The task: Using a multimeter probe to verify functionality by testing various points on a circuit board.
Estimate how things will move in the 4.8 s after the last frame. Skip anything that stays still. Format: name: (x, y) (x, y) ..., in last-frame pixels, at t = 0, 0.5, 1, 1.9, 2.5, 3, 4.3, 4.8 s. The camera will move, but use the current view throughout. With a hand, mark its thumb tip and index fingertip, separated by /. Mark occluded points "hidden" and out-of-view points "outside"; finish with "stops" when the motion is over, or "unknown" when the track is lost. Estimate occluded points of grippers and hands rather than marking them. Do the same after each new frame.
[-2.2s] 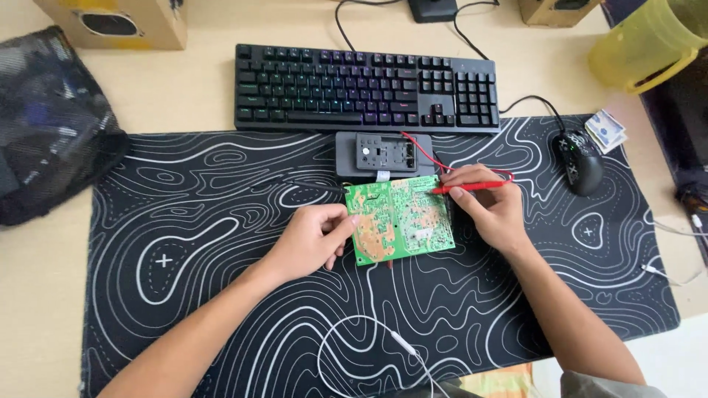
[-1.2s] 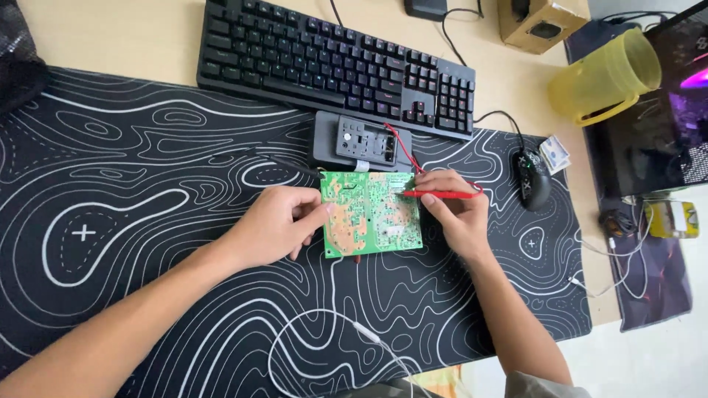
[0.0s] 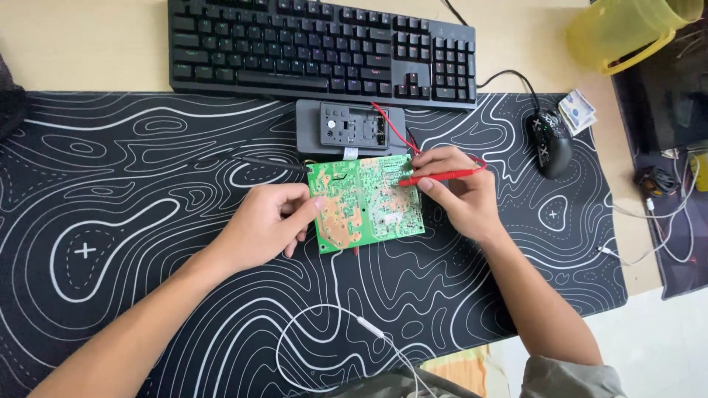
red multimeter probe: (439, 177) (440, 172) (438, 174) (424, 214) (413, 217) (419, 199) (411, 201) (439, 180)
right hand: (420, 177)/(415, 172) (422, 173)/(418, 167) (422, 177)/(415, 170) (405, 221)/(399, 214) (395, 225)/(387, 215) (400, 203)/(394, 193) (404, 199)/(389, 193) (434, 176)/(418, 178)

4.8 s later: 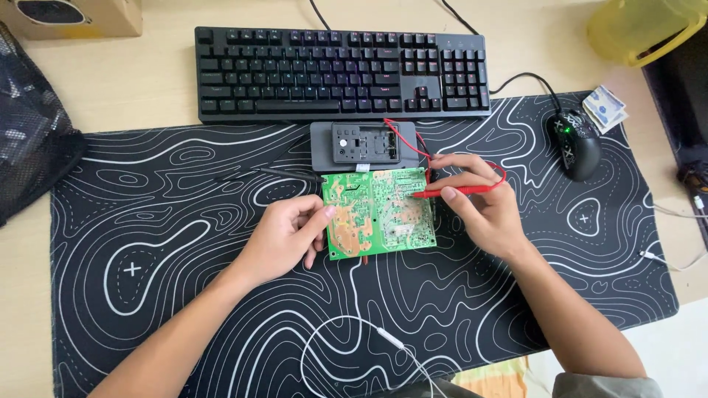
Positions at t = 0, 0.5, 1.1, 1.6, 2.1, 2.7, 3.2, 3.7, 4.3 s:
red multimeter probe: (451, 191) (459, 200) (456, 226) (431, 228) (351, 219) (359, 214) (389, 172) (423, 178) (442, 182)
right hand: (446, 187)/(430, 190) (447, 199)/(433, 197) (441, 220)/(430, 222) (413, 228)/(406, 227) (356, 229)/(364, 230) (343, 237)/(345, 232) (366, 189)/(363, 184) (400, 196)/(394, 190) (423, 192)/(416, 188)

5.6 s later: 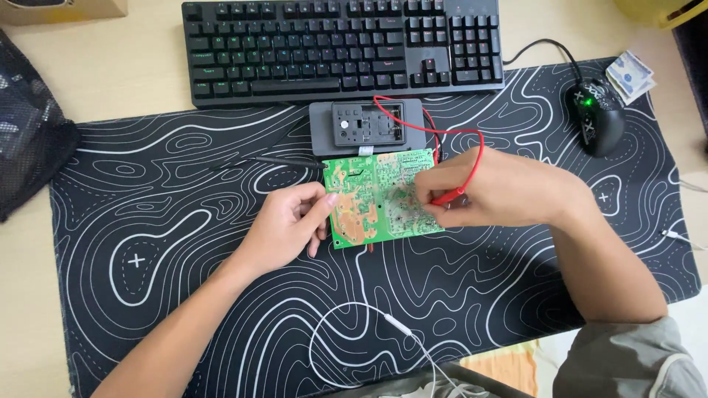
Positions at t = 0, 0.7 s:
red multimeter probe: (447, 198) (413, 195)
right hand: (426, 212)/(434, 214) (395, 215)/(401, 214)

